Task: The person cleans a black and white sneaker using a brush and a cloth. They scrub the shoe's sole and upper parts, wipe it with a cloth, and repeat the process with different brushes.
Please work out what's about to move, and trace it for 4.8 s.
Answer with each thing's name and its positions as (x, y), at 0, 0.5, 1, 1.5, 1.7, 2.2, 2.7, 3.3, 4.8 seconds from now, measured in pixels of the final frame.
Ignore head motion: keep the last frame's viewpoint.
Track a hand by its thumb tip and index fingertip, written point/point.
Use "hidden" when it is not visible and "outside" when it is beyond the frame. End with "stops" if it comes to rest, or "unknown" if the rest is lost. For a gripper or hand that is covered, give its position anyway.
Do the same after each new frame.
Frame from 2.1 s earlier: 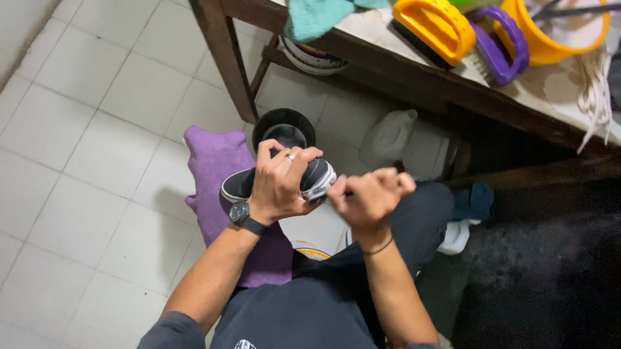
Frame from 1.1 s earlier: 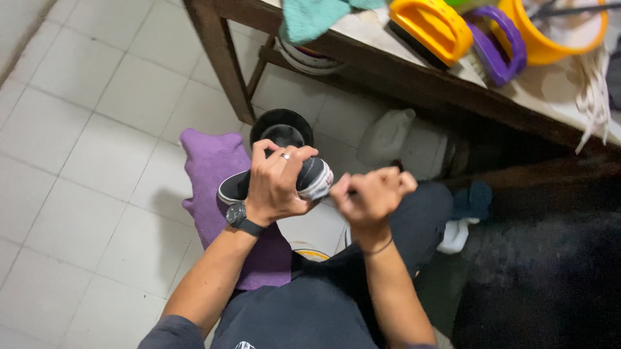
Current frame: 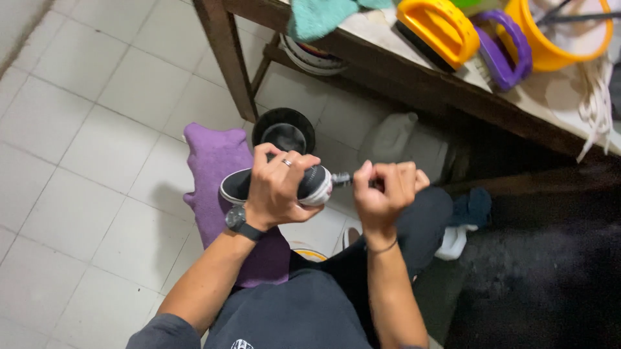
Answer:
black and white sneaker: (278, 185) (278, 181) (277, 181) (274, 185) (276, 184) (271, 192) (268, 202) (266, 202) (300, 140)
black toothbrush: (363, 180) (353, 188) (355, 190) (352, 200) (363, 186) (350, 190) (343, 203) (345, 186) outside
left hand: (328, 193)/(318, 161) (331, 184)/(317, 153) (323, 191)/(305, 158) (326, 201)/(307, 169) (328, 201)/(308, 169) (319, 217)/(296, 185) (312, 232)/(294, 205) (310, 239)/(297, 207) (332, 163)/(285, 124)
right hand: (369, 164)/(370, 181) (353, 173)/(352, 185) (357, 172)/(360, 190) (353, 180)/(356, 196) (368, 168)/(369, 184) (346, 170)/(352, 188) (332, 186)/(338, 201) (337, 170)/(344, 183) outside

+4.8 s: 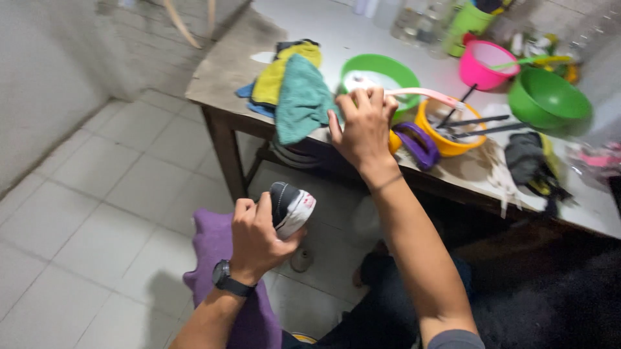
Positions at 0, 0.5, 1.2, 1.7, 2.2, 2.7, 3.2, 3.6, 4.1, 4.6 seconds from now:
black and white sneaker: (283, 211) (254, 210) (283, 269) (285, 273) (323, 274) (292, 264) (273, 205) (302, 209) (339, 212) (327, 212)
black toothbrush: (495, 130) (495, 130) (495, 130) (495, 130) (495, 130) (495, 130) (495, 130) (486, 129) (465, 126) (484, 117)
teal cloth: (303, 99) (298, 157) (299, 225) (313, 247) (315, 250) (318, 253) (307, 82) stops
left hand: (309, 228)/(272, 200) (280, 220)/(249, 206) (303, 265)/(295, 257) (311, 272)/(299, 263) (331, 302)/(327, 305) (309, 257)/(300, 219) (292, 231)/(277, 174) (318, 233)/(315, 181) (359, 240)/(356, 182) (337, 235)/(347, 183)
right hand: (331, 114)/(338, 105) (294, 206)/(292, 196) (313, 228)/(298, 220) (314, 247)/(303, 232) (349, 253)/(323, 265) (309, 260)/(307, 256) (310, 93)/(332, 56) (491, 121)/(491, 123) (465, 131)/(465, 125) (497, 118)/(502, 119)

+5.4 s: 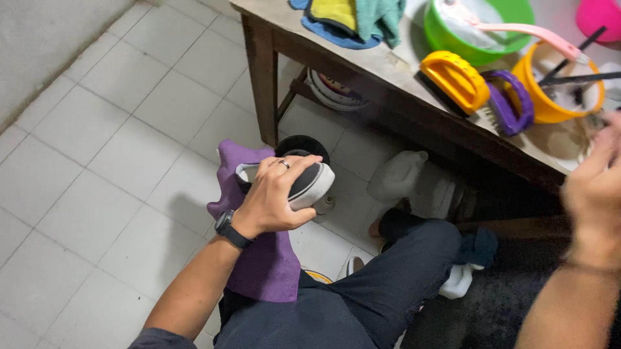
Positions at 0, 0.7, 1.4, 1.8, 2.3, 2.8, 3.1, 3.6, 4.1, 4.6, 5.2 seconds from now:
black and white sneaker: (289, 182) (287, 197) (284, 205) (270, 213) (274, 212) (274, 216) (276, 215) (273, 210) (272, 209) (276, 214) (279, 215)
black toothbrush: (464, 162) (365, 217) (364, 227) (331, 229) (326, 230) (320, 217) (323, 219) (333, 220) (330, 220) (330, 228) (333, 226)
left hand: (311, 212)/(322, 161) (325, 229)/(319, 186) (312, 246)/(315, 197) (291, 252)/(295, 208) (291, 260)/(292, 219) (292, 264)/(290, 225) (297, 263)/(295, 224) (290, 254)/(289, 216) (289, 254)/(289, 212) (289, 263)/(297, 215) (294, 264)/(302, 218)

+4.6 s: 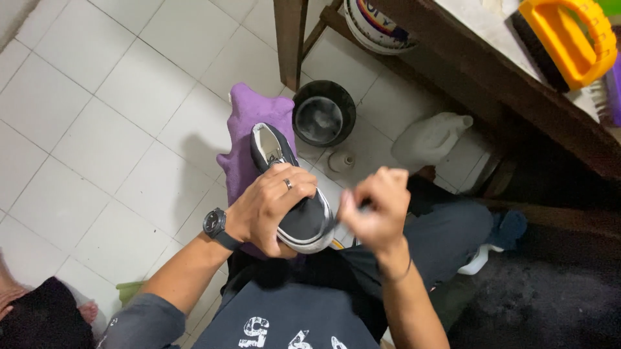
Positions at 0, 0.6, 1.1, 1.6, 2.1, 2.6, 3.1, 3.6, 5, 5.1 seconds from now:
black and white sneaker: (291, 188) (295, 189) (299, 187) (302, 185) (313, 179) (322, 175) (324, 174) (326, 173) (327, 175) (331, 176)
black toothbrush: (353, 211) (356, 208) (361, 211) (365, 218) (375, 219) (395, 213) (410, 206) (414, 202) (404, 208) (423, 204)
left hand: (302, 245)/(316, 193) (307, 246)/(321, 195) (312, 243)/(325, 195) (318, 237)/(332, 190) (339, 230)/(345, 179) (355, 222)/(353, 175) (364, 220)/(356, 174) (361, 218)/(356, 174) (369, 213)/(357, 169) (372, 212)/(358, 167)
right hand: (340, 188)/(357, 203) (340, 191)/(358, 206) (345, 196)/(363, 210) (360, 196)/(375, 215) (377, 199)/(388, 217) (395, 195)/(402, 213) (407, 192)/(412, 210) (410, 189)/(415, 210) (410, 189)/(416, 213) (423, 185)/(428, 208)

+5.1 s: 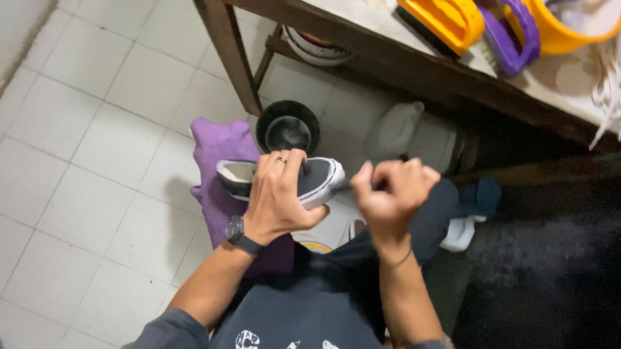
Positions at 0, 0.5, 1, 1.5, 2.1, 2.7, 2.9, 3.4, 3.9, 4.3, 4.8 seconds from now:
black and white sneaker: (280, 181) (283, 184) (289, 189) (287, 189) (280, 186) (281, 187) (280, 185) (281, 183) (282, 190) (281, 207) (264, 232)
black toothbrush: (365, 186) (356, 183) (363, 187) (354, 190) (349, 188) (354, 187) (361, 178) (360, 181) (367, 177) (345, 212) (319, 226)
left hand: (326, 206)/(303, 167) (327, 199)/(305, 164) (341, 207)/(315, 171) (334, 203)/(313, 169) (326, 204)/(302, 166) (327, 205)/(304, 167) (324, 204)/(302, 167) (322, 202)/(303, 165) (324, 211)/(305, 173) (319, 239)/(299, 198) (276, 257)/(274, 235)
right hand: (361, 169)/(369, 189) (358, 164)/(365, 182) (367, 168)/(374, 184) (359, 168)/(366, 185) (352, 169)/(361, 189) (354, 166)/(363, 186) (356, 165)/(363, 186) (355, 165)/(362, 186) (362, 163)/(368, 182) (335, 191)/(350, 209) (306, 212)/(321, 227)

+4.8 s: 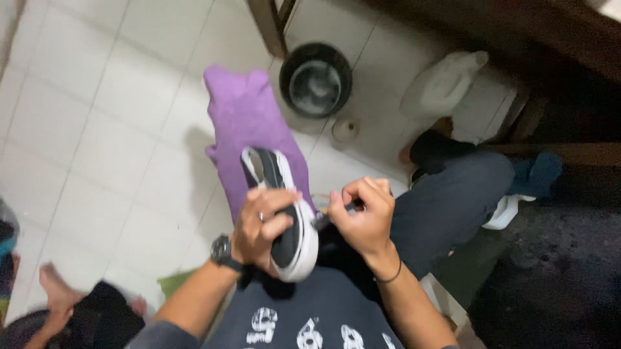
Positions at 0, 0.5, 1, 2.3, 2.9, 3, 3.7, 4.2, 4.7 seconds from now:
black and white sneaker: (281, 213) (272, 210) (270, 208) (275, 211) (274, 208) (275, 209) (282, 208) (283, 209) (291, 204)
black toothbrush: (345, 209) (331, 209) (330, 207) (331, 200) (333, 194) (335, 217) (339, 200) (349, 204) (357, 227)
left hand: (293, 244)/(292, 218) (281, 243)/(283, 224) (279, 243)/(280, 221) (278, 252)/(288, 218) (280, 251)/(289, 215) (280, 253)/(289, 216) (294, 262)/(300, 216) (286, 272)/(304, 205) (315, 249)/(313, 193)
right hand: (332, 192)/(348, 211) (314, 198)/(331, 214) (309, 194)/(326, 207) (309, 188)/(326, 201) (316, 184)/(333, 197) (314, 195)/(332, 209) (323, 190)/(341, 206) (332, 191)/(350, 209) (347, 201)/(365, 221)

